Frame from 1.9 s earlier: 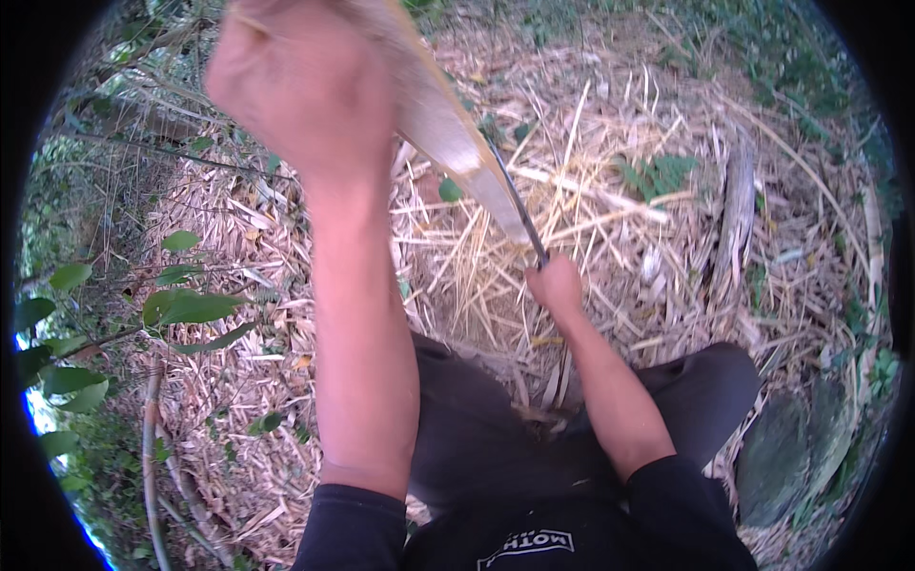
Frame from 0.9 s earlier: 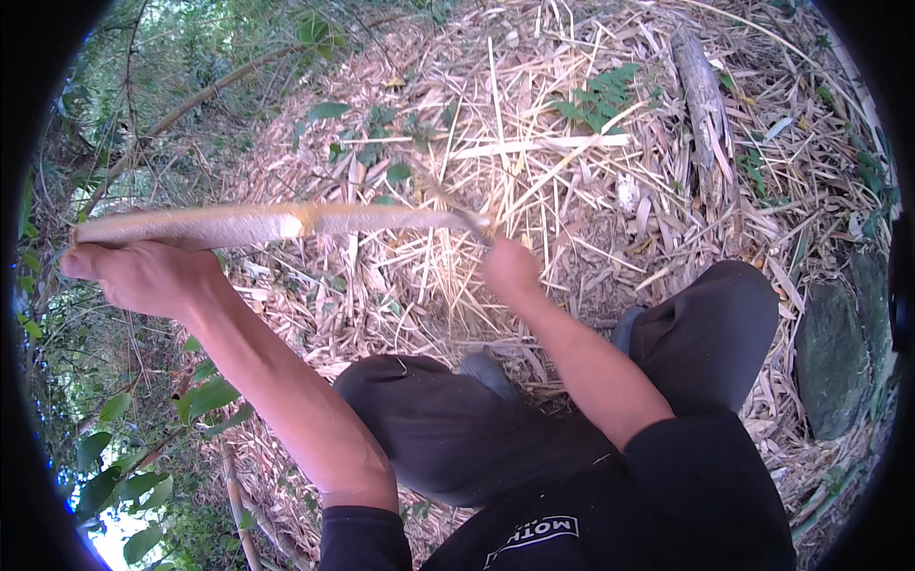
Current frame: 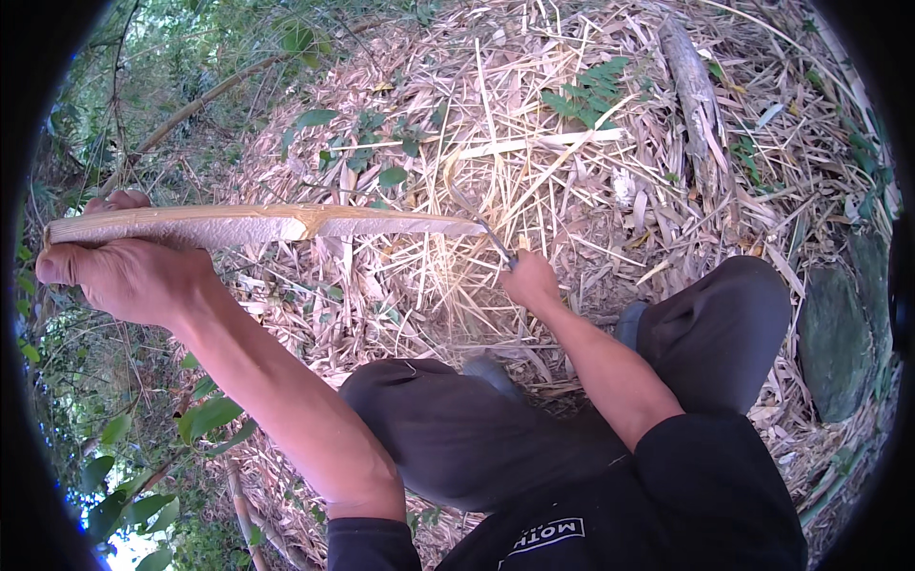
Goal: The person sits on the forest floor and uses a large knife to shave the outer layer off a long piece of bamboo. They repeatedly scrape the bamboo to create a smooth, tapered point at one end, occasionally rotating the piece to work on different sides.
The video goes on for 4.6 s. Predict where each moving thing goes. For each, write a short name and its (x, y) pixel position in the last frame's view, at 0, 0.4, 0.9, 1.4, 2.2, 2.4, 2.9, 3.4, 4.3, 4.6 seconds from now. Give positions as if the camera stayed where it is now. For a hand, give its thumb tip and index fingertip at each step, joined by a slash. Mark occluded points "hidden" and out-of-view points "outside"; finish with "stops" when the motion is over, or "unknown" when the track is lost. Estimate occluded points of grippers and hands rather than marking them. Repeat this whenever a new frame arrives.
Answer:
long split bamboo strip: (286, 224) (286, 212) (263, 232) (271, 236) (275, 246) (281, 247) (274, 246) (268, 252) (253, 261) (250, 261)
large knife with holes in the blade: (489, 236) (418, 197) (512, 244) (350, 210) (455, 221) (382, 219) (454, 224) (510, 239) (473, 220) (428, 203)
left hand: (54, 288)/(93, 214) (60, 225)/(84, 196) (69, 277)/(98, 221) (68, 274)/(88, 198) (73, 288)/(99, 251) (71, 288)/(97, 251) (77, 280)/(101, 253) (84, 294)/(103, 249) (58, 276)/(99, 245) (72, 270)/(107, 241)
right hand: (510, 273)/(518, 268) (468, 264)/(476, 251) (520, 291)/(532, 294) (420, 285)/(435, 272) (482, 275)/(491, 268) (453, 280)/(462, 266) (498, 279)/(510, 270) (516, 283)/(522, 290) (485, 272)/(497, 270) (467, 273)/(480, 262)

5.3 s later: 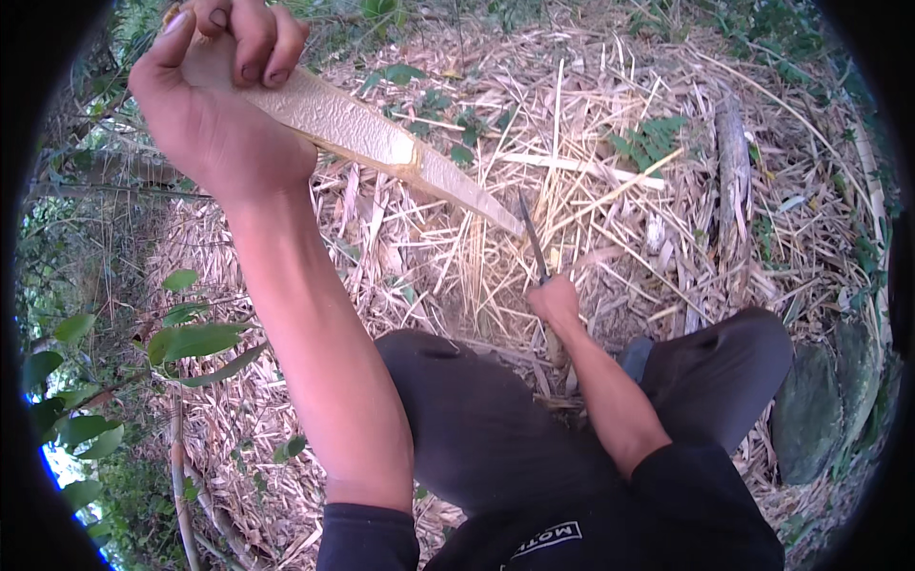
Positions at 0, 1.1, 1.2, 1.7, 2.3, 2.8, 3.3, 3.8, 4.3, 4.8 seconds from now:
long split bamboo strip: (383, 146) (351, 174) (353, 173) (371, 176) (340, 235) (444, 366) (436, 354) (395, 357) (383, 367) (385, 352)
large knife with holes in the blade: (535, 246) (433, 210) (426, 209) (473, 214) (506, 226) (488, 290) (487, 279) (493, 282) (460, 333) (535, 269)
left hand: (172, 29)/(226, 25) (126, 132)/(163, 136) (126, 133)/(164, 136) (122, 136)/(165, 136) (117, 235)/(166, 249) outside/(300, 568) outside/(275, 557) (205, 533)/(228, 515) (216, 487)/(216, 487) (193, 504)/(201, 491)
right hand: (537, 289)/(548, 286) (485, 284)/(498, 276) (490, 286)/(499, 277) (507, 279)/(512, 274) (552, 259)/(561, 247) (554, 318)/(557, 305) (553, 306)/(552, 295) (561, 305)/(562, 292) (550, 329)/(552, 316) (558, 295)/(561, 288)

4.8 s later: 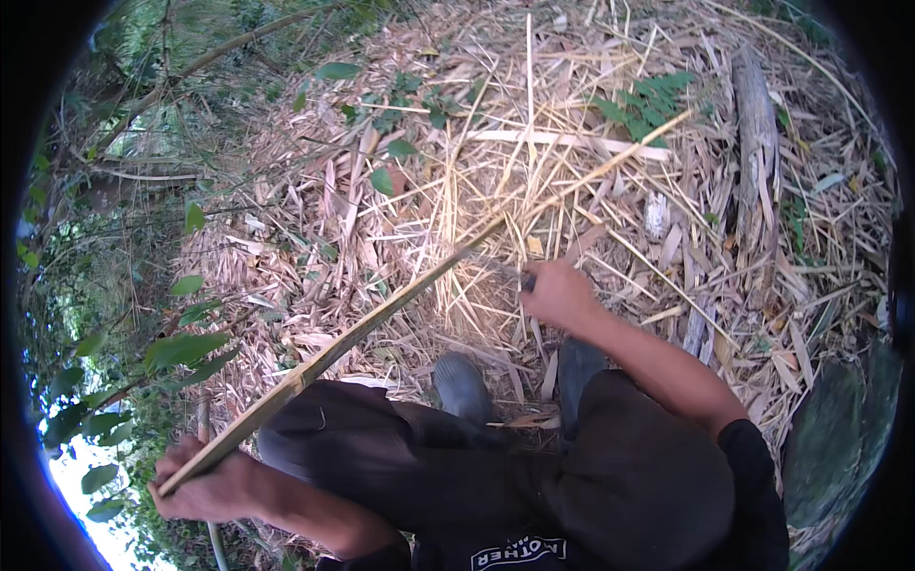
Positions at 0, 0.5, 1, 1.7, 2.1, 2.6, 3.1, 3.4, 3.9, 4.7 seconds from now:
long split bamboo strip: (317, 364) (309, 364) (307, 405) (310, 399) (308, 388) (312, 392) (314, 397) (315, 393) (314, 388) (299, 370)
large knife with holes in the blade: (497, 267) (514, 234) (535, 221) (437, 290) (424, 311) (409, 316) (462, 282) (450, 294) (522, 245) (534, 262)
left hand: (155, 481)/(163, 473) (151, 472)/(184, 467) (157, 514)/(183, 519) (165, 517)/(184, 512) (163, 493)/(182, 491) (162, 511)/(185, 509) (166, 526)/(186, 519) (162, 515)/(183, 510) (161, 515)/(184, 510) (135, 473)/(144, 470)
right hand: (523, 297)/(530, 287) (558, 271)/(565, 265) (571, 253)/(588, 252) (491, 324)/(501, 311) (487, 332)/(496, 320) (479, 337)/(490, 325) (514, 307)/(523, 298) (523, 306)/(530, 295) (562, 287)/(568, 276) (550, 285)/(556, 278)

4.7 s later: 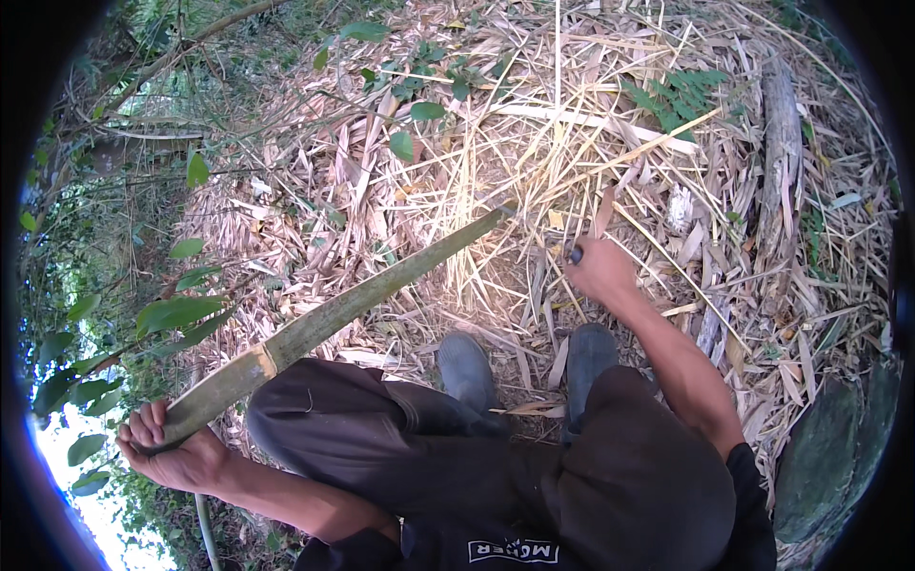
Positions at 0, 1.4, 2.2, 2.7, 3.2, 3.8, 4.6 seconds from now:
long split bamboo strip: (300, 337) (304, 335) (308, 354) (308, 356) (311, 355) (308, 350) (307, 338)
large knife with holes in the blade: (555, 243) (542, 218) (404, 310) (442, 247) (457, 244) (539, 220) (495, 243)
left hand: (118, 441)/(128, 438) (145, 437)/(160, 432) (131, 459)/(163, 453) (156, 432)/(157, 437) (153, 451)/(154, 439) (156, 433)/(157, 428) (125, 453)/(153, 470)
right hand: (570, 268)/(575, 262) (576, 258)/(585, 250) (506, 322)/(512, 309) (504, 302)/(516, 285) (517, 285)/(528, 273) (572, 265)/(581, 256) (548, 286)/(555, 274)

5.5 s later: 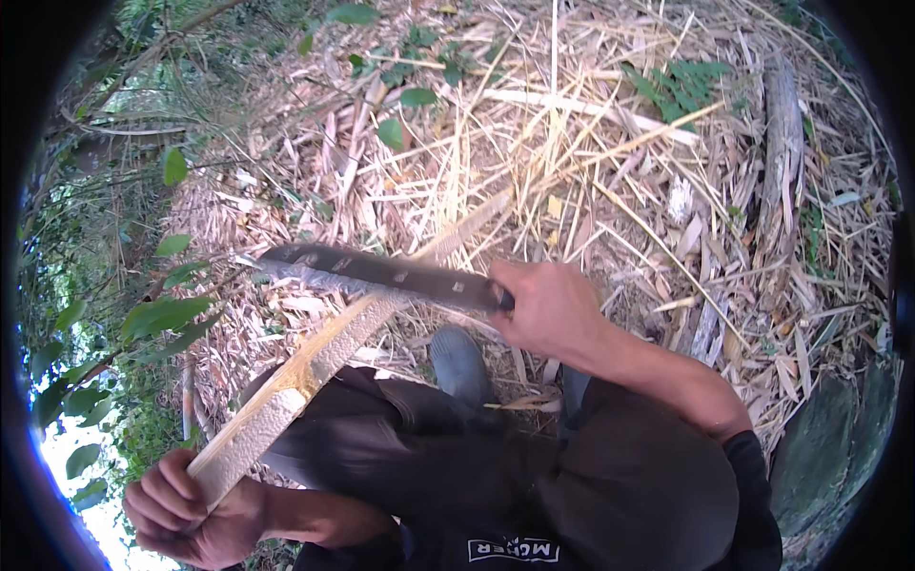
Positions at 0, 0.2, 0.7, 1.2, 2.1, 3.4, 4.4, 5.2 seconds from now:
long split bamboo strip: (317, 364) (324, 354) (386, 403) (460, 404) (474, 398) (456, 401) (342, 371) (290, 349)
large knife with holes in the blade: (400, 278) (524, 216) (529, 208) (519, 241) (509, 234) (486, 286) (507, 205) (541, 193)
right hand: (500, 304)/(507, 282) (538, 255)/(548, 243) (574, 260)/(582, 249) (574, 292)/(579, 280) (569, 293)/(575, 281) (546, 294)/(559, 287) (557, 247)/(571, 243) (584, 228)/(591, 225)

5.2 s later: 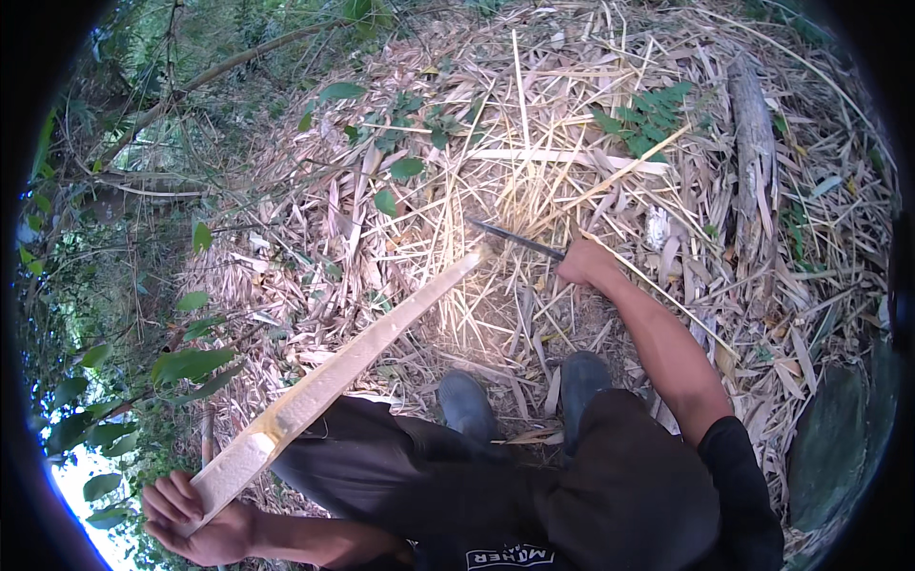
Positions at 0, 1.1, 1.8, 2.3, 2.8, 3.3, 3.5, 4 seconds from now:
long split bamboo strip: (307, 400) (316, 401) (299, 423) (304, 413) (307, 423) (306, 415) (298, 406) (312, 422)
large knife with holes in the blade: (523, 243) (346, 418) (440, 283) (403, 340) (461, 282) (494, 269) (506, 269) (481, 287)
left hand: (155, 522)/(181, 532) (185, 529)/(206, 509) (195, 522)/(208, 507) (200, 520)/(208, 502) (210, 539)/(213, 514) (203, 528)/(207, 506) (198, 514)/(200, 474) (210, 548)/(220, 499)
right hand: (566, 269)/(574, 265) (436, 405)/(449, 384) (481, 313)/(501, 309) (474, 348)/(494, 341) (502, 313)/(519, 306) (533, 292)/(547, 290) (547, 292)/(557, 289) (522, 317)/(539, 314)

